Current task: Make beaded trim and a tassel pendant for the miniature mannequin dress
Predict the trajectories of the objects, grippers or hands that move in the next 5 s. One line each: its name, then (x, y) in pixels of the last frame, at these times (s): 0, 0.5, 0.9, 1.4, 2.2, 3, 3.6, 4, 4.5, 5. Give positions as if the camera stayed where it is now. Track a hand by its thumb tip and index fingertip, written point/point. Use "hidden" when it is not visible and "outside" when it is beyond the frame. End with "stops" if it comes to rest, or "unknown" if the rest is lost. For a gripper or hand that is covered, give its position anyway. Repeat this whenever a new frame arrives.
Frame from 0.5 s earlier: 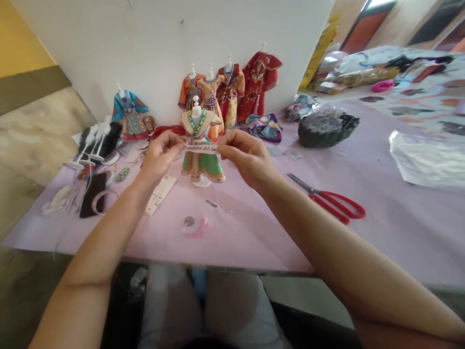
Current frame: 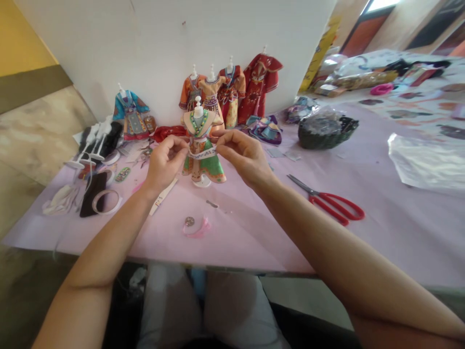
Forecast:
white patterned ribbon strip: (202, 154) (203, 153) (205, 158) (212, 160) (217, 160) (222, 151) (215, 159) (214, 162) (216, 163) (213, 152)
left hand: (187, 149)/(186, 150) (186, 147)/(184, 148) (186, 151)/(189, 152) (187, 112)/(190, 104) (204, 100)/(204, 101) (177, 121)/(180, 120) (189, 140)/(199, 131) (195, 143)/(205, 135) (185, 145)/(193, 137) (189, 137)/(190, 131)
right hand: (214, 148)/(218, 149) (217, 153)/(222, 154) (219, 155)/(222, 155) (220, 153)/(224, 154) (221, 154)/(225, 155) (224, 143)/(228, 143) (219, 152)/(222, 154) (220, 156)/(223, 158) (218, 154)/(225, 154) (219, 141)/(224, 141)

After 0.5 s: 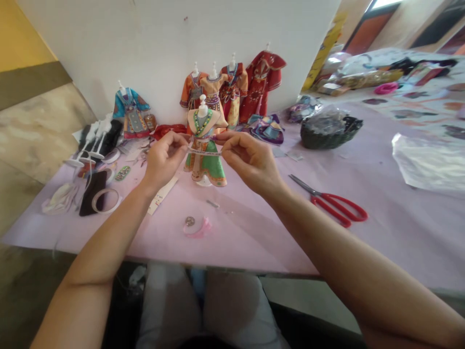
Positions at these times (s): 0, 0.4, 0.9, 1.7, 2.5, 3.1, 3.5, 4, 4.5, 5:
white patterned ribbon strip: (204, 152) (206, 158) (213, 160) (219, 160) (224, 150) (216, 159) (216, 162) (218, 163) (214, 151) (214, 149)
left hand: (187, 146)/(185, 148) (187, 150)/(190, 152) (188, 111)/(191, 102) (206, 98)/(206, 99) (177, 119)/(181, 118) (190, 139)/(200, 130) (196, 142)/(206, 134) (186, 144)/(193, 136) (190, 136)/(191, 130) (192, 137)/(191, 129)
right hand: (219, 153)/(224, 153) (220, 154)/(224, 155) (221, 152)/(225, 153) (222, 153)/(227, 154) (226, 143)/(230, 143) (221, 152)/(224, 154) (221, 156)/(225, 158) (220, 153)/(227, 154) (220, 140)/(226, 141) (219, 140)/(224, 139)

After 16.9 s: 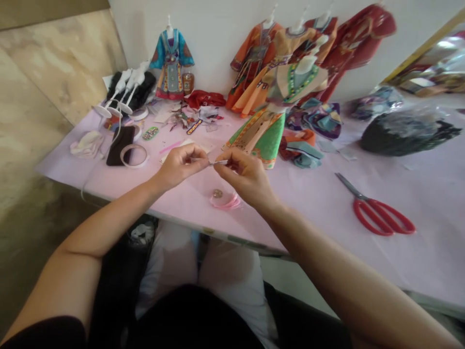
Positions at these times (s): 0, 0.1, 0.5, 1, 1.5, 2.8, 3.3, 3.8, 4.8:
white patterned ribbon strip: (217, 162) (214, 161) (188, 175) (173, 189) (168, 189) stops
roll of white tape: (134, 155) (134, 155) (134, 155) (134, 155) (134, 155) (145, 162) (144, 160) (149, 173) (155, 189)
red-handled scissors: (375, 209) (375, 209) (375, 209) (375, 209) hidden (370, 208) (328, 215) (275, 222) (190, 207)
left hand: (214, 163)/(202, 163) (209, 165)/(200, 164) (176, 173)/(176, 175) (160, 190)/(162, 191) (143, 185)/(147, 180) (146, 173)/(151, 156) (141, 167)/(145, 153) (149, 179)/(153, 166) (152, 198)/(164, 180)
right hand: (214, 164)/(216, 167) (212, 164)/(215, 166) (197, 177)/(197, 180) (187, 190)/(179, 188) (191, 186)/(183, 185) (376, 200)/(381, 203) unknown

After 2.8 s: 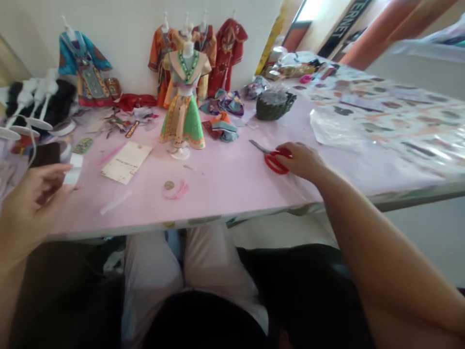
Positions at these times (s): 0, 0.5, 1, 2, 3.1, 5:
roll of white tape: (71, 172) (71, 170) (79, 183) (89, 198) (81, 181) (69, 179)
red-handled scissors: (273, 158) (251, 170) (217, 189) (140, 203) (141, 196) (216, 171)
left hand: (78, 186)/(77, 163) (70, 181)/(71, 162) (83, 190)/(82, 173) (89, 210)/(98, 184) (77, 191)/(86, 176) (124, 189)/(126, 180)

